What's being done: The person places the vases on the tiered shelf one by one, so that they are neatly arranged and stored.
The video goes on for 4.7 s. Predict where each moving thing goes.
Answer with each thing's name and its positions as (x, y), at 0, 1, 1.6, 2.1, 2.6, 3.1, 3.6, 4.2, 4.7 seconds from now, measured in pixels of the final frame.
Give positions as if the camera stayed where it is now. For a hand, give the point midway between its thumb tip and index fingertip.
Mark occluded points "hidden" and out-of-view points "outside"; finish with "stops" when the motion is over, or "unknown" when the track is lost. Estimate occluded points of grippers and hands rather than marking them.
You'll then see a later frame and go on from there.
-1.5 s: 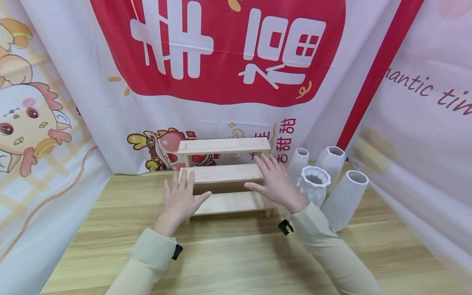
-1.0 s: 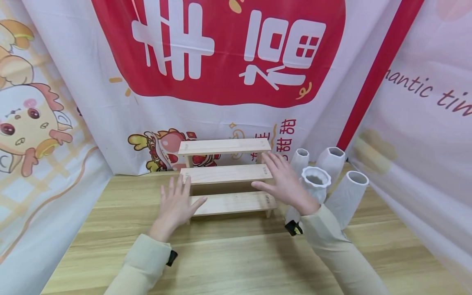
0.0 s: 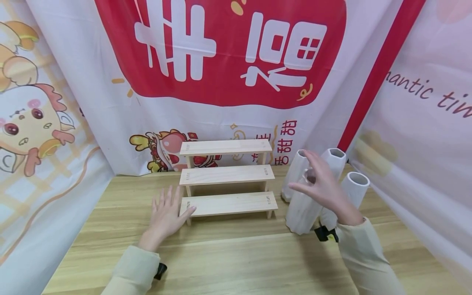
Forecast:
white ribbed vase with scalloped rim: (305, 206) (305, 206) (305, 206) (306, 202) (305, 202) (305, 197) (301, 190) (274, 182) (249, 184)
right hand: (290, 167) (312, 177) (309, 179) (310, 178) (309, 179) (308, 174) (302, 164) (272, 156) (245, 158)

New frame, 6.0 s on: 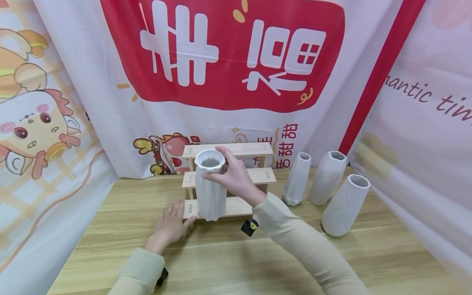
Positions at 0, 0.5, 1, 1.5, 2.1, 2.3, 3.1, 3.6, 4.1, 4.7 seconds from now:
right hand: (206, 162) (202, 162) (203, 160) (203, 160) (205, 159) (208, 159) (231, 158) (249, 158) (269, 158) (296, 155)

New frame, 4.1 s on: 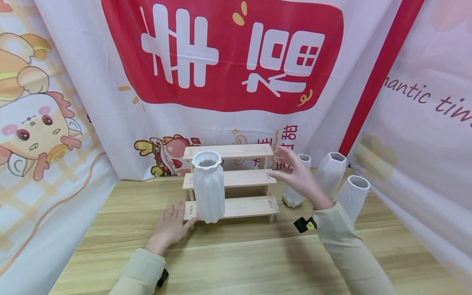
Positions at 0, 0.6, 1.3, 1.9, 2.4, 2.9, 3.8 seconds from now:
right hand: (269, 159) (296, 156) (332, 158) (352, 167) (353, 178) (351, 183) (351, 183)

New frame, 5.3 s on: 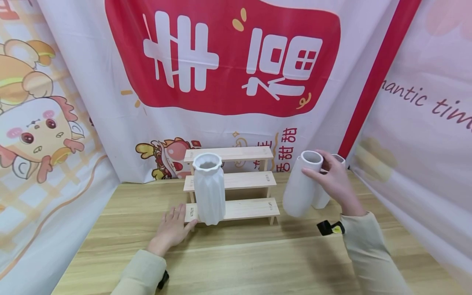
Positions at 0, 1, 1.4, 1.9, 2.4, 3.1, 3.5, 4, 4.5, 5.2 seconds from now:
white tapered textured vase: (302, 184) (262, 183) (253, 185) stops
right hand: (302, 160) (258, 158) (248, 160) (245, 163) (245, 161) (245, 161) (246, 161) (251, 160) (269, 156) (295, 151)

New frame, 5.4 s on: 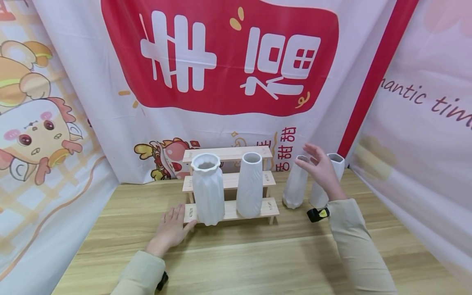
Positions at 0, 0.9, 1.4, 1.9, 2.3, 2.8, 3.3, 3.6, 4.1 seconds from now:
slim white narrow-necked vase: (295, 184) (295, 184) (295, 182) (295, 182) (295, 182) (294, 177) (294, 161) (290, 155) (277, 150)
right hand: (296, 151) (298, 159) (296, 161) (295, 161) (294, 162) (294, 156) (292, 140) (288, 132) (273, 125)

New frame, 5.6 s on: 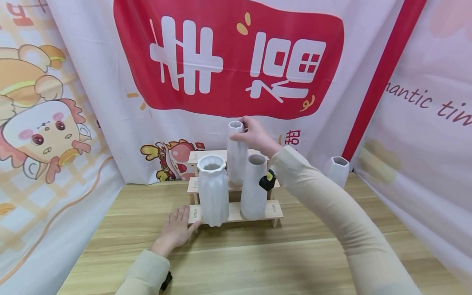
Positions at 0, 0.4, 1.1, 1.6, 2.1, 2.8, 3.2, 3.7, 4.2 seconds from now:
slim white narrow-necked vase: (237, 154) (228, 154) (215, 147) stops
right hand: (229, 130) (219, 133) (207, 133) (205, 133) (207, 132) (219, 128) (240, 123) (266, 125) (293, 132)

